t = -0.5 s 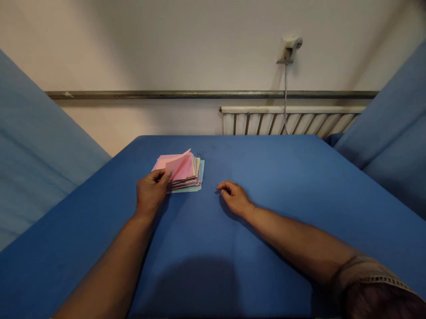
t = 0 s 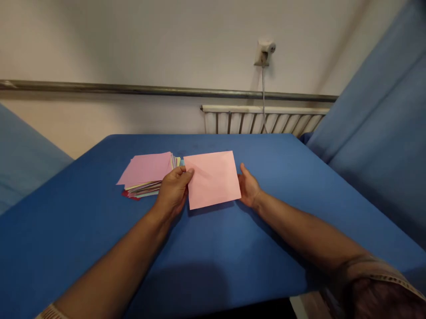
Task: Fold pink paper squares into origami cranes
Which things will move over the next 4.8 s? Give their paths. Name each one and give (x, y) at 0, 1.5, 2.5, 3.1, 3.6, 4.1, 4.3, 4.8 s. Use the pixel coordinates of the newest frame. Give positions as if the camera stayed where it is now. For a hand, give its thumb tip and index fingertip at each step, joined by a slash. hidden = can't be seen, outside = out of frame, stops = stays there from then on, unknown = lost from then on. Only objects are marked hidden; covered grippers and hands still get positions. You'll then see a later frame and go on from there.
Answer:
light pink paper square: (212, 180) (221, 182) stops
left hand: (198, 170)/(196, 170) (204, 178)/(201, 169) (204, 181)/(201, 172) (216, 201)/(218, 183) (212, 193)/(216, 193) (210, 190)/(205, 194) (210, 190)/(203, 190) (226, 216)/(226, 193)
right hand: (238, 164)/(222, 177) (235, 178)/(236, 164) (236, 177)/(233, 175) (237, 179)/(235, 176) (235, 188)/(235, 189) (236, 185)/(241, 188) (236, 187)/(241, 184) (234, 188)/(235, 180)

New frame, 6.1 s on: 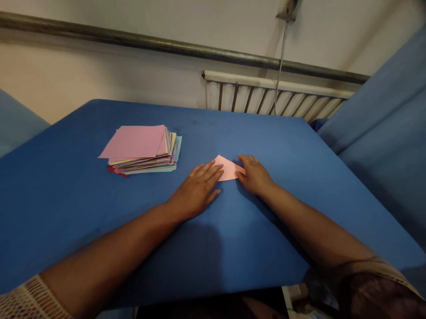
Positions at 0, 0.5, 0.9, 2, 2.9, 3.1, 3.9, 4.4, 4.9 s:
left hand: (219, 190)/(225, 171) (226, 221)/(217, 186) (223, 222)/(209, 187) (226, 195)/(212, 173) (211, 179)/(214, 169) (211, 178)/(214, 163) (212, 181)/(217, 185) (206, 173)/(208, 175) (199, 173)/(202, 171)
right hand: (237, 173)/(234, 156) (234, 196)/(238, 176) (208, 191)/(210, 171) (223, 174)/(229, 160) (230, 169)/(230, 165) (232, 164)/(232, 165) (232, 158)/(232, 143) (240, 184)/(224, 159) (239, 167)/(235, 167)

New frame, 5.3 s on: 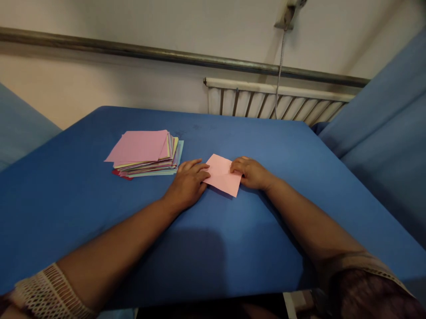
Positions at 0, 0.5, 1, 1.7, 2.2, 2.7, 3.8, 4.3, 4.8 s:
light pink paper square: (222, 175) (219, 164) (220, 163) (214, 166) (222, 162) (218, 166) (222, 159) (212, 154) (222, 164)
left hand: (208, 182)/(212, 179) (206, 174)/(202, 177) (219, 187)/(219, 165) (226, 205)/(213, 177) (235, 186)/(225, 161) (214, 171)/(207, 159) (213, 165)/(210, 166) (209, 154)/(208, 152) (219, 170)/(209, 149)
right hand: (236, 179)/(230, 176) (233, 166)/(236, 166) (212, 195)/(212, 172) (217, 174)/(219, 158) (224, 168)/(225, 157) (229, 164)/(235, 160) (230, 164)/(232, 153) (229, 160)/(236, 138) (236, 163)/(232, 151)

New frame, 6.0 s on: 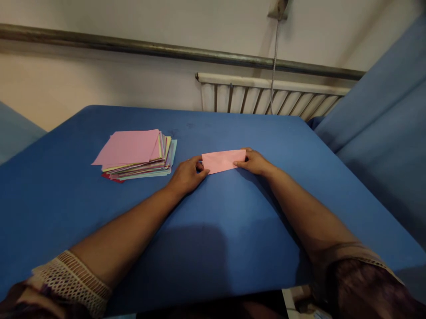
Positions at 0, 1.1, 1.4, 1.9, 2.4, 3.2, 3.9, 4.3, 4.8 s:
left hand: (209, 170)/(208, 160) (225, 183)/(210, 158) (230, 186)/(221, 160) (224, 182)/(217, 157) (217, 190)/(208, 171) (214, 174)/(217, 157) (208, 169)/(216, 163) (206, 174)/(215, 159) (204, 173)/(208, 170)
right hand: (234, 164)/(235, 158) (225, 166)/(226, 152) (218, 171)/(214, 158) (234, 161)/(238, 152) (240, 161)/(240, 154) (231, 162)/(233, 160) (231, 155)/(225, 159) (237, 166)/(229, 163) (241, 168)/(230, 164)

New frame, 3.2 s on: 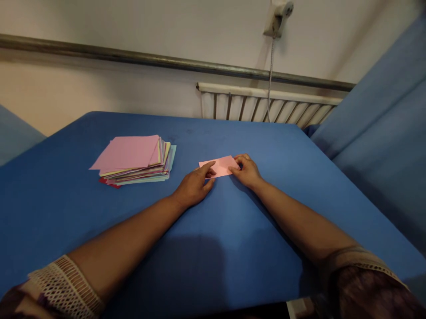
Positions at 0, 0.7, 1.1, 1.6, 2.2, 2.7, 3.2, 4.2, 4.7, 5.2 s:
left hand: (213, 180)/(216, 163) (207, 174)/(216, 169) (205, 180)/(214, 165) (203, 179)/(208, 176) (202, 179)/(207, 171) (201, 172)/(198, 156) (225, 191)/(215, 169) (220, 188)/(206, 165) (220, 199)/(207, 174) (207, 173)/(200, 162)
right hand: (230, 168)/(233, 166) (231, 161)/(224, 165) (237, 172)/(228, 169) (240, 174)/(230, 170) (231, 180)/(227, 177) (224, 174)/(225, 158) (214, 191)/(215, 169) (221, 180)/(227, 164) (222, 179)/(224, 178) (231, 169)/(237, 158)

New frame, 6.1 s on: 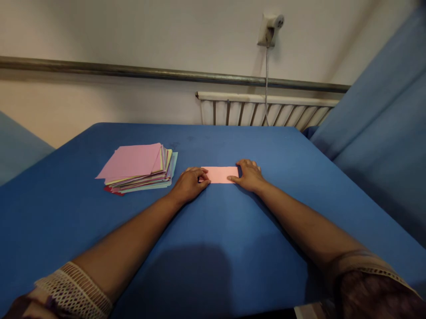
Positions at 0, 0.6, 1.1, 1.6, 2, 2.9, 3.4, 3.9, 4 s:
light pink paper square: (220, 175) (221, 173) (219, 165) (218, 161) (220, 164) (220, 170) (219, 173) stops
left hand: (209, 181)/(208, 182) (210, 181)/(204, 165) (211, 176)/(207, 164) (205, 165)/(200, 168) (212, 171)/(210, 172) (214, 172)/(210, 174) (221, 178)/(217, 168) (220, 177)/(216, 171) (220, 177)/(215, 171)
right hand: (228, 177)/(236, 165) (228, 182)/(233, 168) (229, 172)/(236, 174) (231, 168)/(230, 168) (232, 168)/(230, 166) (226, 171)/(228, 171) (222, 175)/(224, 173) (224, 178)/(221, 172) (227, 177)/(220, 171)

